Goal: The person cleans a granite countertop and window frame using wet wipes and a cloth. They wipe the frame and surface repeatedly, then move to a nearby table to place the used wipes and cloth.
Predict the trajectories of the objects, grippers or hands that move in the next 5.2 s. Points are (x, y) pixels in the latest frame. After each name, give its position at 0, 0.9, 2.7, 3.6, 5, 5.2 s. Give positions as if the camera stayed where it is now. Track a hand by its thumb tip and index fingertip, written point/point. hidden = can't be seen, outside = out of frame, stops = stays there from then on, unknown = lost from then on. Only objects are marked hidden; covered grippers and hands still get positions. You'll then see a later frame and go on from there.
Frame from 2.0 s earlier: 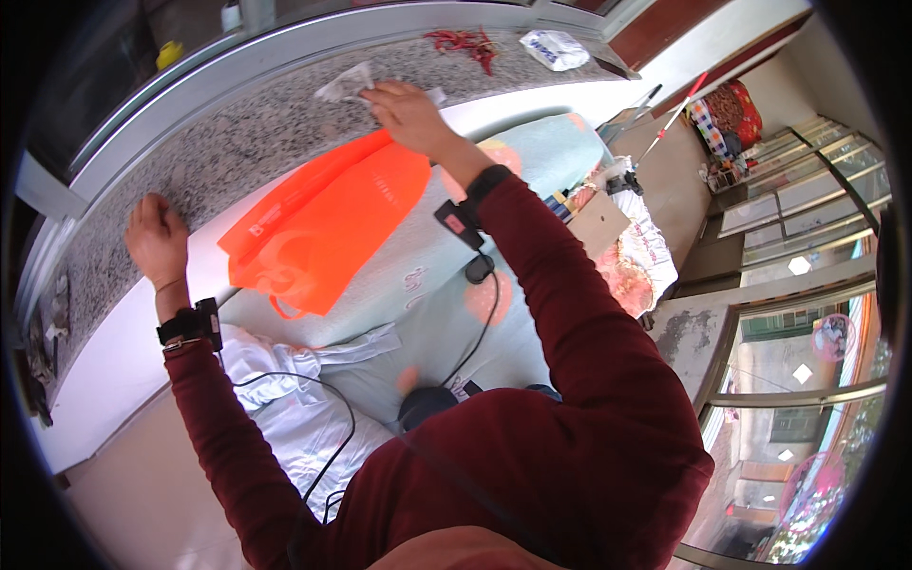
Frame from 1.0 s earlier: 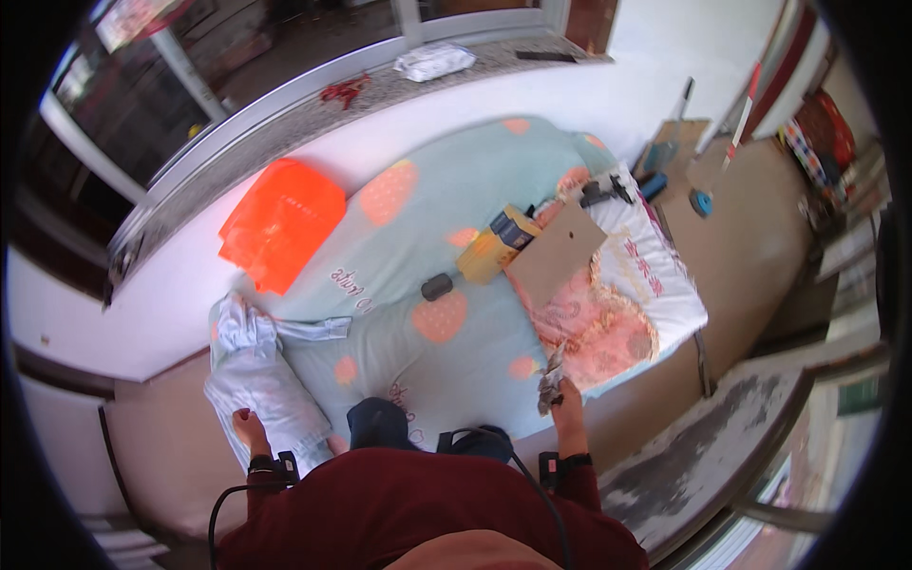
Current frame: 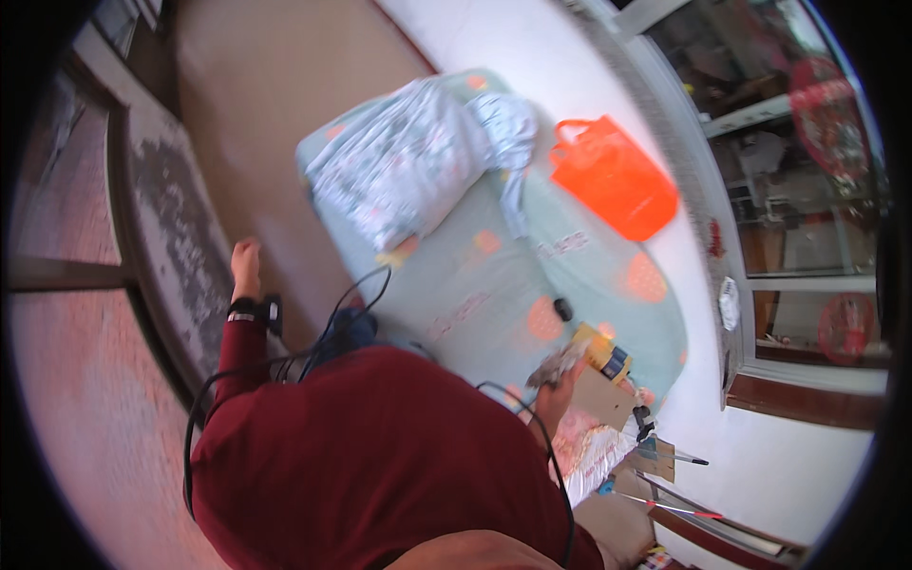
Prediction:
crumpled white wet wipe: (556, 366) (483, 257) outside (586, 42) (599, 51) (597, 47)
flat black strip: hidden hidden hidden (558, 10) (576, 13) (570, 19)
left hand: (256, 243)/(256, 239) (176, 334)/(175, 329) (200, 22)/(201, 23) outside (548, 16)/(557, 14) (546, 14)/(555, 13)
right hand: (558, 374)/(562, 361) (496, 256)/(491, 245) outside (597, 41)/(600, 40) (598, 54)/(605, 53) (597, 51)/(603, 49)

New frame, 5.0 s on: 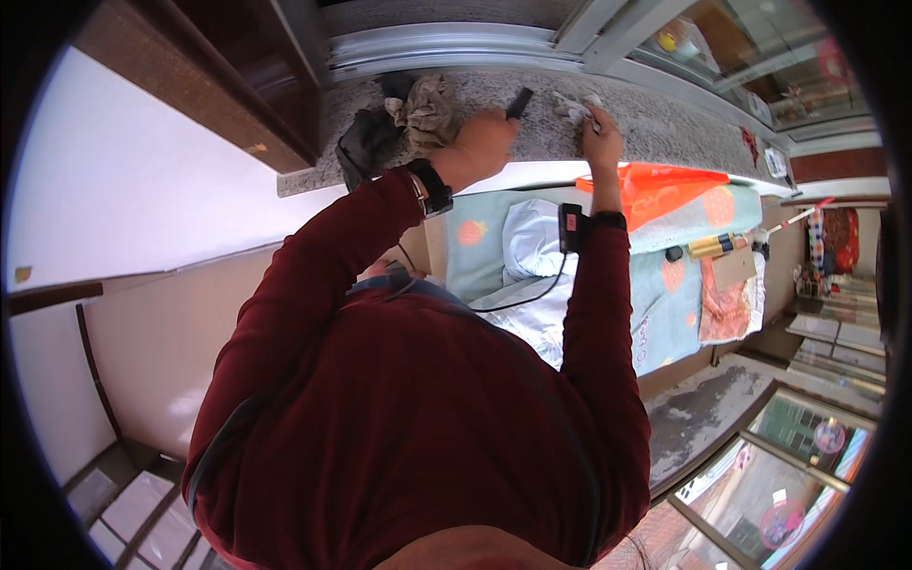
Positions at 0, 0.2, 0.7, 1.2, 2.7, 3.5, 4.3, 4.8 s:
crumpled white wet wipe: (579, 110) (577, 110) (575, 109) (574, 109) (498, 101) (408, 83) (469, 112) (371, 167)
bundle of grey and black cloths: (399, 123) (399, 123) (399, 123) (416, 109) (400, 87) (234, 234) (157, 294) (143, 292)
flat black strip: (520, 103) (527, 121) (515, 131) hidden (375, 66) (154, 255) (101, 335) (88, 332)
left hand: (507, 156)/(506, 135) (496, 151)/(498, 133) (486, 148)/(487, 133) (385, 111)/(384, 97) (385, 110)/(375, 83) (220, 271)/(190, 234) (155, 325)/(126, 304) (137, 320)/(111, 300)
right hand: (586, 119)/(587, 105) (586, 121)/(586, 106) (581, 122)/(581, 106) (581, 119)/(583, 105) (525, 124)/(516, 102) (413, 111)/(405, 87) (477, 133)/(459, 115) (412, 185)/(386, 172)

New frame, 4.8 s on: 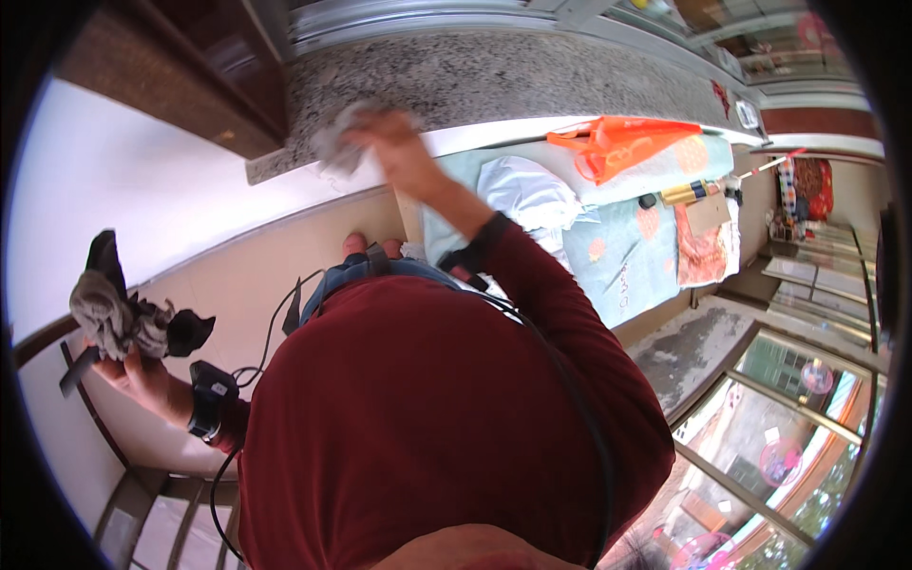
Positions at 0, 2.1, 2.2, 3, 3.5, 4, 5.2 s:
crumpled white wet wipe: (346, 138) (557, 37) (557, 43) (546, 45) (573, 28) (467, 42) (302, 134)
bundle of grey and black cloths: (125, 311) (115, 340) (115, 338) (118, 339) (112, 334) (104, 304) (136, 270)
flat black strip: (78, 370) (79, 417) (80, 413) (81, 413) (80, 409) (60, 382) (77, 308)
left hand: (125, 343)/(95, 328) (106, 362)/(84, 354) (108, 360)/(86, 355) (113, 365)/(87, 362) (109, 356)/(85, 352) (111, 321)/(81, 306) (134, 303)/(107, 266)
right hand: (389, 152)/(362, 141) (554, 34)/(564, 29) (557, 39)/(559, 32) (539, 58)/(546, 50) (557, 19)/(569, 24) (466, 60)/(473, 40) (320, 156)/(309, 148)

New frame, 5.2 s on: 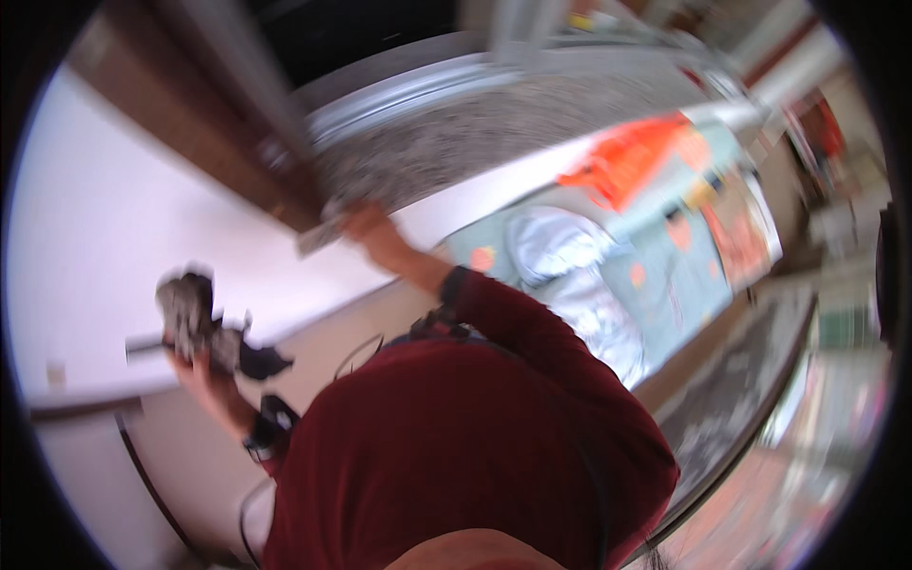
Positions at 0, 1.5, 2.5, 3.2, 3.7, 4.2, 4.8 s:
crumpled white wet wipe: (336, 217) (575, 504) (597, 505) (625, 509) (647, 501) (685, 476) (741, 432)
bundle of grey and black cloths: (202, 322) (449, 120) (399, 146) (445, 332) (568, 414) (638, 356) (747, 348)
flat black strip: (145, 346) (439, 84) (432, 117) hidden hidden hidden hidden
left hand: (201, 346)/(176, 319) (440, 130)/(432, 101) (450, 155)/(429, 119) (447, 330)/(444, 307) (565, 420)/(568, 403) (641, 360)/(638, 341) (749, 348)/(748, 335)
right hand: (355, 233)/(344, 228) (571, 508)/(579, 499) (590, 513)/(600, 504) (625, 518)/(633, 507) (649, 505)/(654, 496) (692, 475)/(694, 468) (745, 434)/(746, 428)

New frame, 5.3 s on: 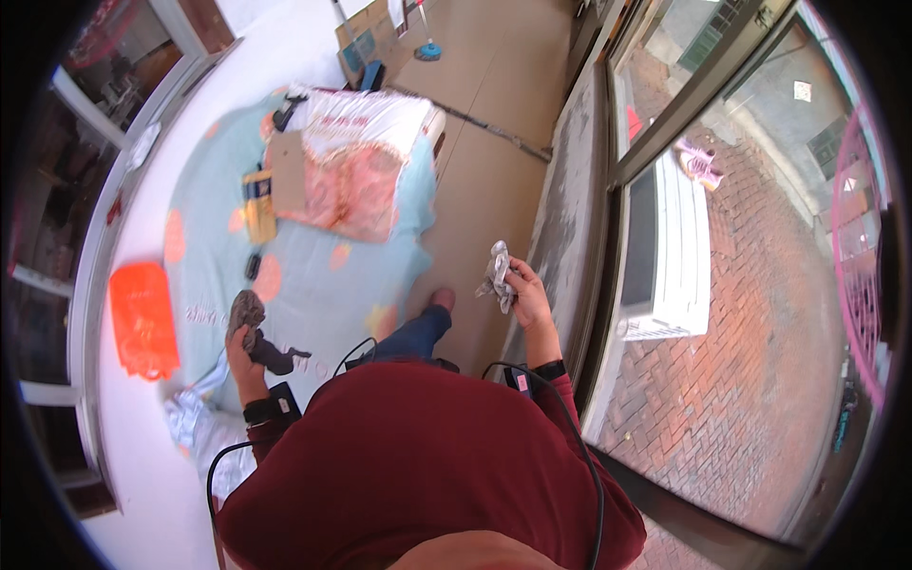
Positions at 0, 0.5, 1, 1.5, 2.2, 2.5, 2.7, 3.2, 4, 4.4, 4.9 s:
crumpled white wet wipe: (497, 275) (559, 179) (553, 83) (563, 43) (554, 11) outside outside outside outside outside outside
bundle of grey and black cloths: (254, 325) (413, 119) (402, 49) (408, 8) outside outside outside outside outside outside outside
left hand: (244, 327)/(239, 316) (409, 116)/(406, 109) (397, 43)/(393, 42) (405, 6)/(399, 7) outside outside outside outside outside outside outside
right hand: (507, 270)/(501, 258) (566, 173)/(564, 169) (555, 79)/(553, 78) (565, 40)/(565, 40) (555, 8)/(556, 10) outside outside outside/(540, 1) outside outside outside

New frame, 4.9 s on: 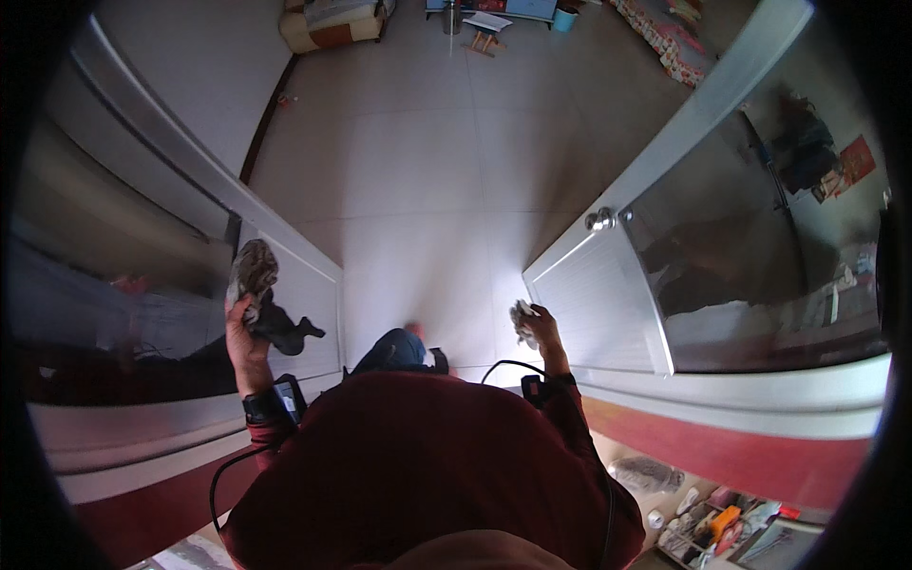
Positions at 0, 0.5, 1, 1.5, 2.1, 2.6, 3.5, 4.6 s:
crumpled white wet wipe: (523, 323) (512, 223) (557, 253) (608, 216) (672, 155) (713, 114) outside hidden
bundle of grey and black cloths: (264, 292) (267, 254) (264, 255) (278, 177) outside hidden outside outside
left hand: (245, 300)/(247, 278) (253, 262)/(249, 250) (248, 258)/(250, 245) (261, 177)/(270, 174) outside unknown
right hand: (518, 314)/(521, 306) (507, 217)/(505, 210) (568, 241)/(564, 239) (612, 201)/(603, 206) (741, 297)/(735, 308) (710, 105)/(707, 113) outside outside

